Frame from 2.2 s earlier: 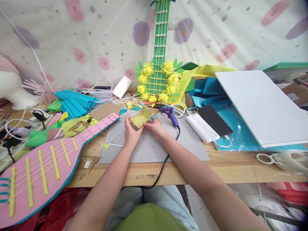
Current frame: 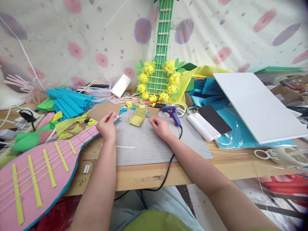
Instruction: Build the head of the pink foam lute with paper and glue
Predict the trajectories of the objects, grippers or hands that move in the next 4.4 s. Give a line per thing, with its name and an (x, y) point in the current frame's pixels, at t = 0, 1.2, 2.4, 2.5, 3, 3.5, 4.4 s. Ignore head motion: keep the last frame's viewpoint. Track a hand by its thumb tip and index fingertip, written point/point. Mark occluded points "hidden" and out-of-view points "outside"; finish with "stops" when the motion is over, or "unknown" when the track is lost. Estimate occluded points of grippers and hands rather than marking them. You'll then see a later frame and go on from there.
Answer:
pink foam lute with yellow frets: (49, 168) (47, 169) (47, 169) (47, 169) (47, 169) (55, 164) (67, 150)
left hand: (105, 113)/(102, 111) (99, 125)/(91, 114) (127, 116)/(125, 122) (126, 115)/(125, 122) (109, 114)/(105, 110) (107, 120)/(94, 108) (116, 122)/(111, 107)
right hand: (139, 120)/(143, 127) (112, 119)/(109, 112) (128, 122)/(131, 114) (130, 123)/(133, 115) (143, 116)/(141, 118) (144, 118)/(145, 117) (130, 112)/(133, 108)

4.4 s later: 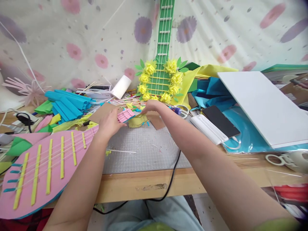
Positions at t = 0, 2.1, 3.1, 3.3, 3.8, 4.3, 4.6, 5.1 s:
yellow paper lute head with blue pegs: (138, 120) (148, 118) (147, 118) (147, 117) (147, 117) (147, 118) stops
left hand: (116, 125)/(111, 109) (131, 127)/(123, 113) (130, 127)/(122, 114) (130, 127)/(122, 114) (130, 127)/(122, 114) (130, 128)/(124, 114) (130, 127)/(124, 111) (131, 129)/(127, 111)
right hand: (130, 113)/(133, 110) (137, 112)/(140, 111) (138, 124)/(145, 125) (140, 125)/(146, 124) (140, 126)/(145, 124) (141, 117)/(147, 123) (142, 116)/(149, 121) (141, 116)/(145, 122)

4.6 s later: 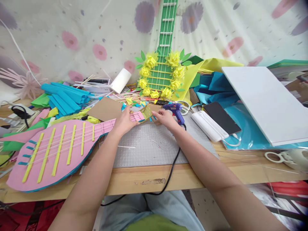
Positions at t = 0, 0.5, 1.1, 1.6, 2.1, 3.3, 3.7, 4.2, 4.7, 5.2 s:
right hand: (142, 111)/(149, 117) (141, 112)/(145, 117) (143, 109)/(146, 115) (142, 114)/(140, 113) (134, 126)/(133, 126) (134, 126)/(133, 127) (134, 126)/(133, 127) (135, 125)/(134, 126) (135, 125)/(134, 126) (135, 125)/(133, 124)

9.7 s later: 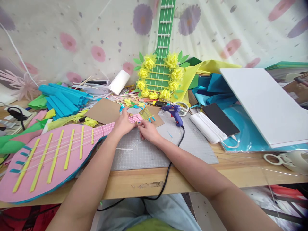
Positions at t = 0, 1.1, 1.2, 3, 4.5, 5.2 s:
right hand: (129, 127)/(129, 128) (130, 128)/(129, 130) (131, 128)/(130, 130) (142, 113)/(144, 120) (132, 127)/(131, 127) (131, 127)/(131, 127)

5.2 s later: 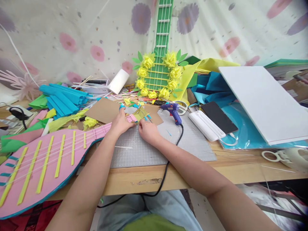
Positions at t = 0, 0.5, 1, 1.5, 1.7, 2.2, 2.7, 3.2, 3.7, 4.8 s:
right hand: (131, 126)/(130, 126) (131, 126)/(130, 127) (131, 125)/(130, 125) (130, 125)/(129, 125) (130, 125)/(129, 124) (131, 130)/(133, 129) (129, 127)/(132, 126) (129, 125)/(130, 125) (129, 124)/(130, 125) (139, 110)/(138, 111)

